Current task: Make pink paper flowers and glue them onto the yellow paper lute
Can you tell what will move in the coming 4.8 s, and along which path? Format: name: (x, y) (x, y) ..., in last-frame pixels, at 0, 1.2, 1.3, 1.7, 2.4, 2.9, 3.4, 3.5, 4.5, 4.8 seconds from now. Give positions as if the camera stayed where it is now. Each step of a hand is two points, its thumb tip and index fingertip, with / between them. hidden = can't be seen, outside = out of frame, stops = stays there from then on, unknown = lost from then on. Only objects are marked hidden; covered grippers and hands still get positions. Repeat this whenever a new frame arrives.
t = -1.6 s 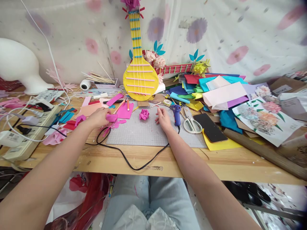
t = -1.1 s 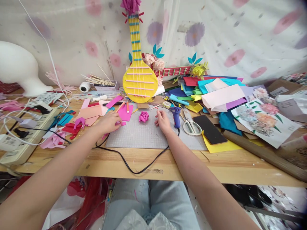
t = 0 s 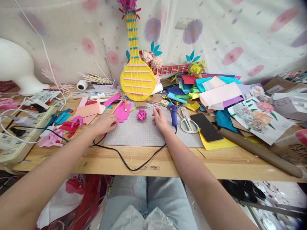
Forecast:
blue hot glue gun: (173, 114) (173, 114) (173, 114) (173, 114) (173, 114) (173, 114) (173, 114) (174, 110) (156, 118) (156, 118)
pink paper petal: hidden hidden (118, 119) (140, 118) (137, 119) (136, 113) (128, 114) (130, 114) (137, 119) (137, 119)
left hand: (116, 124)/(116, 125) (114, 124)/(113, 126) (118, 120)/(118, 122) (138, 117)/(140, 117) (138, 117)/(136, 118) (136, 116)/(135, 116) (131, 114)/(127, 115) (133, 115)/(130, 116) (138, 118)/(135, 120) (138, 118)/(135, 120)
right hand: (154, 109)/(153, 111) (189, 104)/(184, 107) (182, 105)/(179, 107) (170, 106)/(174, 101) (137, 121)/(139, 115) (136, 114)/(139, 113) (173, 99)/(181, 96) (167, 109)/(175, 106) (151, 123)/(154, 123) (151, 123)/(152, 121)

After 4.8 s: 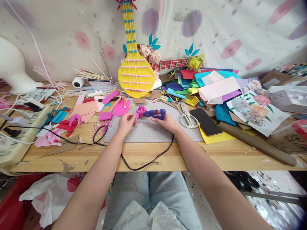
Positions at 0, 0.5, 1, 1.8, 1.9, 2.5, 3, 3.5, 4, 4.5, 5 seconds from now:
blue hot glue gun: (156, 114) (156, 113) (155, 113) (169, 106) (170, 105) (157, 111) (155, 114) (156, 112) (173, 103) stops
pink paper petal: (137, 116) (137, 116) (137, 116) (134, 113) (133, 112) (137, 115) (137, 115) (137, 115) (138, 114) (136, 107) (140, 107)
left hand: (138, 115)/(135, 117) (139, 116)/(135, 118) (139, 116)/(136, 118) (135, 112)/(131, 113) (134, 111)/(130, 110) (137, 117)/(134, 113) (137, 118)/(134, 113) (137, 118)/(134, 114) (141, 120)/(137, 116) (136, 104)/(134, 105) (141, 105)/(139, 106)
right hand: (152, 119)/(152, 117) (151, 119)/(152, 117) (151, 119)/(151, 116) (164, 107)/(165, 113) (165, 106)/(166, 112) (152, 117)/(156, 119) (151, 119)/(151, 117) (152, 118)/(153, 115) (167, 104)/(168, 110) stops

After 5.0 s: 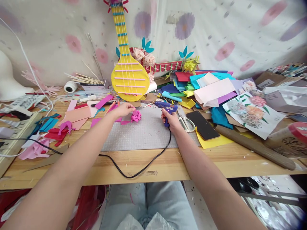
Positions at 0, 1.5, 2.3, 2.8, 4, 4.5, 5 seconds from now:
blue hot glue gun: (167, 108) (166, 109) (164, 110) (163, 110) (148, 115) (151, 113) (151, 119)
pink paper petal: hidden hidden hidden (122, 120) (138, 125) (135, 121) (131, 122)
left hand: (136, 110)/(134, 111) (127, 117)/(126, 114) (122, 123)/(120, 121) (121, 121)/(121, 120) (141, 127)/(139, 126) (140, 123)/(137, 124) (131, 125)/(129, 126)
right hand: (162, 108)/(163, 115) (161, 109)/(161, 114) (159, 112)/(159, 116) (158, 113)/(159, 117) (140, 126)/(144, 121) (143, 120)/(146, 120) (146, 123)/(150, 126)

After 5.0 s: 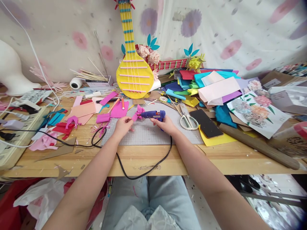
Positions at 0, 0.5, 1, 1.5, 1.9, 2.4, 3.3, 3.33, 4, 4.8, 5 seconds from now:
blue hot glue gun: (155, 115) (155, 115) (154, 115) (154, 115) (154, 116) (153, 116) (170, 106) (171, 105) stops
pink paper petal: (135, 118) (135, 118) (135, 119) (136, 119) (136, 119) (136, 118) (136, 116) (135, 116) (133, 108) (138, 107) (138, 107)
left hand: (135, 120)/(133, 122) (136, 119)/(133, 122) (136, 120)/(133, 122) (139, 121)/(135, 123) (138, 121)/(134, 123) (137, 121)/(135, 123) (137, 117)/(134, 120) (137, 117)/(133, 120) (132, 108)/(133, 108) (134, 111)/(137, 114) (132, 114)/(138, 111)
right hand: (150, 119)/(153, 122) (150, 119)/(154, 123) (150, 119)/(152, 121) (150, 119)/(153, 122) (150, 120)/(153, 122) (149, 122)/(150, 122) (167, 105)/(164, 113) (169, 105)/(166, 112) (171, 103)/(167, 110) stops

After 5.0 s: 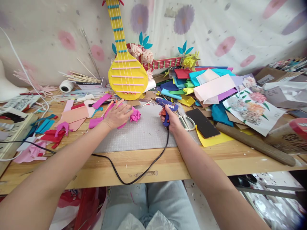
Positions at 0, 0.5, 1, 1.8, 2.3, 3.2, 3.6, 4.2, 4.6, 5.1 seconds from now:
blue hot glue gun: (167, 105) (168, 105) (168, 106) (166, 106) (165, 107) (148, 118) (146, 121) stops
pink paper petal: hidden hidden hidden (120, 123) (117, 119) (125, 121) (128, 120) stops
left hand: (127, 117)/(133, 114) (134, 112)/(128, 103) (135, 116)/(132, 105) (123, 126)/(124, 123) (120, 121)/(120, 120) (124, 119)/(120, 119) (126, 120)/(122, 119) stops
right hand: (166, 104)/(162, 112) (167, 103)/(163, 111) (166, 104)/(162, 112) (165, 106)/(161, 113) (163, 107)/(160, 114) (144, 124)/(144, 122) stops

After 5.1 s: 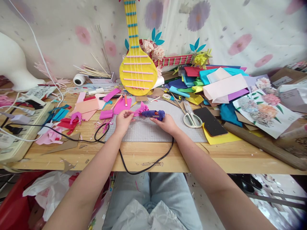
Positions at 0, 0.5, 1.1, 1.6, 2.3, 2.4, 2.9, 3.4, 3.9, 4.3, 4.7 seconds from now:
blue hot glue gun: (154, 114) (153, 115) (166, 105) (172, 103) stops
pink paper petal: (137, 114) (137, 114) (137, 114) (137, 115) (137, 115) (136, 113) (136, 110) (140, 104) (141, 104) hidden hidden
left hand: (135, 114)/(132, 112) (136, 114)/(134, 113) (136, 114)/(132, 114) (136, 114)/(133, 113) (132, 116)/(133, 114) (134, 116)/(134, 114) (133, 111)/(131, 111) (140, 106)/(139, 103) (140, 108)/(140, 104) (140, 108)/(137, 102) (142, 109)/(141, 102)
right hand: (150, 118)/(151, 117) (149, 119)/(150, 118) (162, 107)/(161, 115) (169, 103)/(167, 111) stops

